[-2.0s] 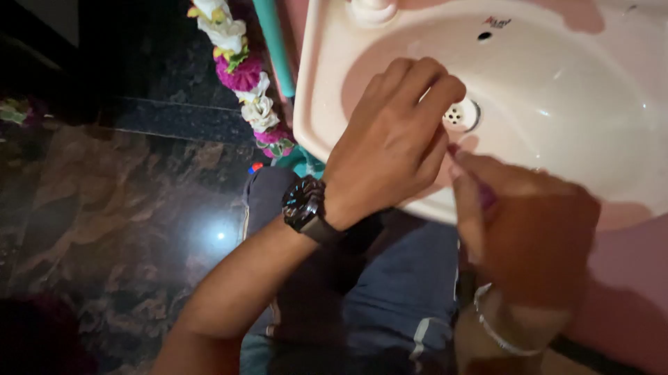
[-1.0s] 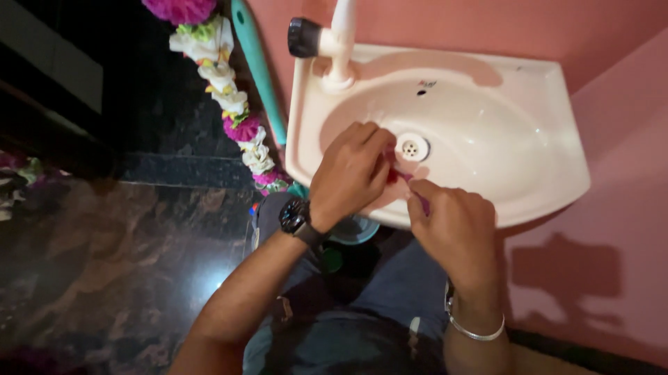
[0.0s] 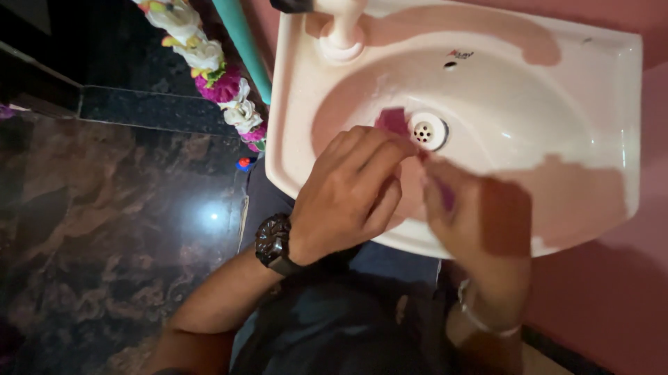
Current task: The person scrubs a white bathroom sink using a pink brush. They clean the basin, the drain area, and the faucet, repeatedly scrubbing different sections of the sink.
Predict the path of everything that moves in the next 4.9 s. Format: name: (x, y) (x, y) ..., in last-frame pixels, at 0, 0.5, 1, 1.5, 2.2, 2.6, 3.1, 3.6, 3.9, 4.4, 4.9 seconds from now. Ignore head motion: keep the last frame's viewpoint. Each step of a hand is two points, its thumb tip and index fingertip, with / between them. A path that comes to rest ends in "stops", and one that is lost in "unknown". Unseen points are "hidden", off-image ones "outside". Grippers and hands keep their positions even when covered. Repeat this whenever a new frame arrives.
pink scrub brush: (417, 152) (400, 173) (390, 179) (442, 189) (436, 167) (400, 129) (492, 162) (505, 162) (498, 160) (537, 142) (451, 164)
left hand: (391, 175)/(410, 147) (405, 200)/(417, 162) (424, 253)/(447, 216) (435, 256)/(462, 227) (390, 216)/(418, 176) (331, 159)/(379, 127) (449, 154)/(485, 155) (466, 178)/(496, 170) (457, 156)/(496, 151) (505, 134)/(535, 134) (429, 162)/(433, 157)
right hand: (427, 177)/(426, 166) (417, 210)/(418, 190) (426, 242)/(430, 214) (428, 255)/(455, 231) (428, 257)/(450, 243) (424, 265)/(443, 255) (441, 272)/(460, 266) (476, 269)/(489, 265) (476, 272)/(488, 268) (472, 274)/(487, 269) (480, 270)/(492, 267)

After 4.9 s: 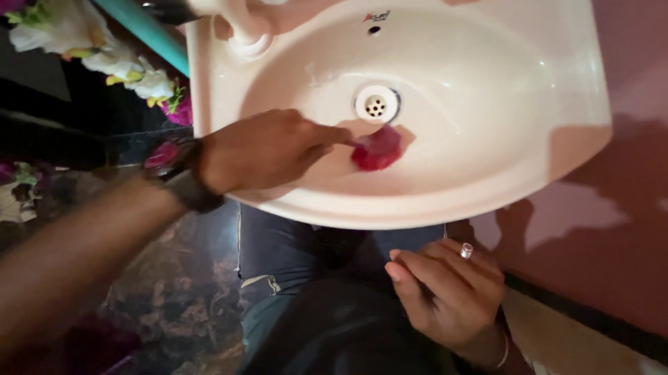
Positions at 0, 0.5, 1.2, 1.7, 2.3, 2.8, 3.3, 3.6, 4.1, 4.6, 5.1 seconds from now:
pink scrub brush: (365, 144) (418, 126) (446, 109) (439, 130) (403, 145) (392, 154) (468, 117) (388, 161) (476, 132) (460, 129) (335, 163)
left hand: (334, 149)/(349, 141) (379, 126)/(418, 118) (416, 112)/(444, 112) (403, 135)/(430, 127) (376, 154)/(403, 143) (357, 160)/(381, 153) (443, 128)/(449, 119) (355, 157)/(381, 154) (460, 120)/(437, 127) (440, 128)/(440, 133) (307, 173)/(337, 155)
right hand: (390, 256)/(403, 251) (408, 261)/(417, 258) (412, 207)/(417, 198) (515, 207)/(524, 160) (548, 199)/(541, 157) (516, 201)/(519, 163) (505, 198)/(500, 164) (529, 201)/(514, 166) (519, 186)/(509, 159) (504, 176)/(499, 155) (487, 161)/(489, 147)

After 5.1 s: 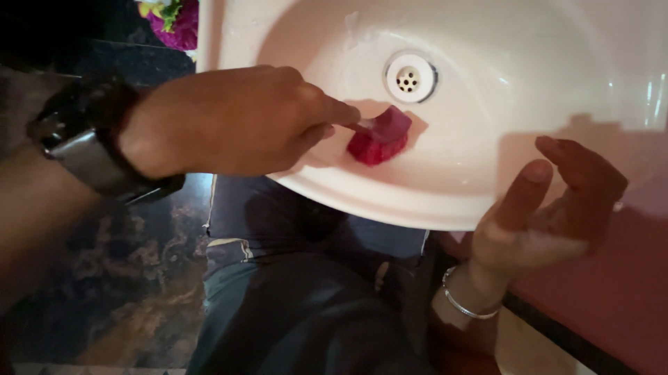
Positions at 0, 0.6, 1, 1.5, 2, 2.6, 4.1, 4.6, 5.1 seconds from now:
pink scrub brush: (367, 128) (411, 129) (435, 119) (434, 42) (406, 121) (370, 44) (365, 93) (474, 127) (429, 122)
left hand: (335, 132)/(369, 119) (357, 136)/(402, 125) (423, 136)/(424, 126) (435, 110)/(423, 109) (375, 159)/(357, 164) (347, 106)/(341, 94) (311, 138)/(303, 129) (463, 143)/(454, 138) (372, 216)/(409, 128)
right hand: (545, 167)/(542, 151) (558, 172)/(543, 164) (557, 177)/(537, 169) (557, 173)/(541, 163) (556, 179)/(535, 173) (553, 176)/(530, 178) (545, 180)/(526, 178) (547, 177)/(534, 168) (462, 197)/(455, 183)

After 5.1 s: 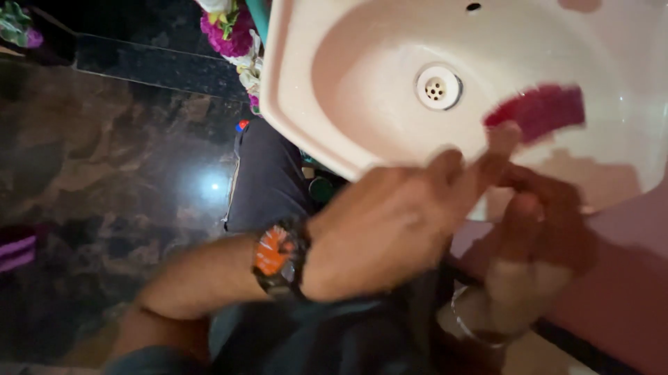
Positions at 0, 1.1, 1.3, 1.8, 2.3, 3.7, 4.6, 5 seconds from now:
pink scrub brush: (517, 125) outside (347, 31) outside outside (356, 120) (440, 123) (392, 54)
left hand: (444, 209)/(496, 129) (359, 229)/(362, 213) (339, 217)/(338, 202) (334, 219)/(337, 202) (343, 225)/(351, 207) (370, 257)/(383, 246) (332, 237)/(346, 222) (333, 206)/(342, 198)
right hand: (530, 196)/(514, 186) (383, 2)/outside (392, 64)/(367, 37) (375, 40)/(351, 3) (365, 28)/outside (394, 156)/(382, 115) (486, 134)/(455, 123) (434, 75)/(403, 51)

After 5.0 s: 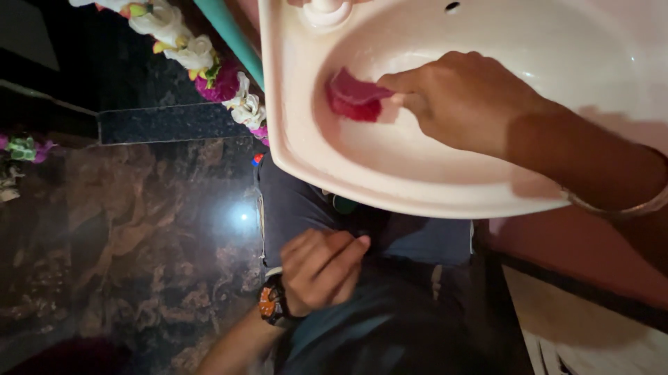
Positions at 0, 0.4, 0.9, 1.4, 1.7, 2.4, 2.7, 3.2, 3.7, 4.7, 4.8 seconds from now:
pink scrub brush: (374, 93) (358, 119) (330, 86) (303, 49) (290, 43) (291, 54) (344, 171) (337, 133) outside (357, 53) (360, 62)
left hand: (356, 243)/(361, 236) (372, 227)/(337, 202) (346, 192)/(307, 184) (348, 192)/(296, 180) (346, 192)/(294, 181) (306, 203)/(286, 194) (272, 196)/(238, 180) (298, 197)/(292, 176) (351, 231)/(348, 223) (351, 237)/(349, 228) (355, 239)/(353, 228)
right hand: (416, 102)/(383, 87) (395, 144)/(373, 107) (389, 111)/(351, 75) (358, 72)/(336, 35) (338, 66)/(341, 54) (342, 84)/(319, 38) (386, 210)/(347, 159) (387, 171)/(347, 124) outside (400, 83)/(368, 36) (409, 96)/(382, 59)

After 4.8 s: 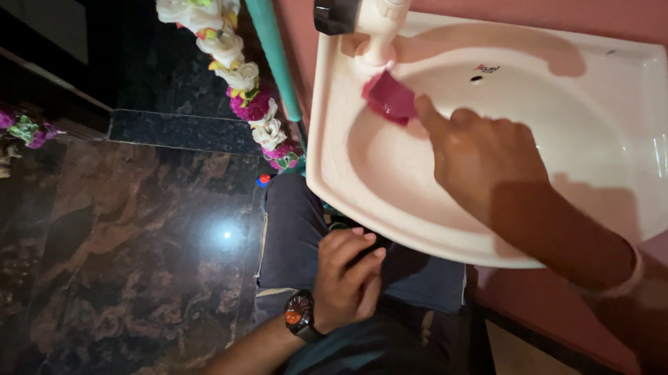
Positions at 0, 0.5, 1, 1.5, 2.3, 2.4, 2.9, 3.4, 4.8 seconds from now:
pink scrub brush: (407, 104) (402, 173) (438, 159) (426, 174) (432, 162) (410, 147) (422, 123) (411, 163) (387, 111)
left hand: (376, 264)/(382, 252) (384, 268)/(394, 252) (384, 264)/(397, 250) (385, 257)/(391, 235) (384, 253)/(390, 230) (386, 255)/(393, 233) (387, 253)/(399, 234) stops
right hand: (448, 139)/(427, 104) (445, 201)/(414, 162) (478, 173)/(452, 152) (472, 186)/(452, 176) (466, 172)/(448, 166) (446, 160)/(433, 158) (454, 142)/(435, 122) (432, 180)/(412, 155) (424, 133)/(407, 101)

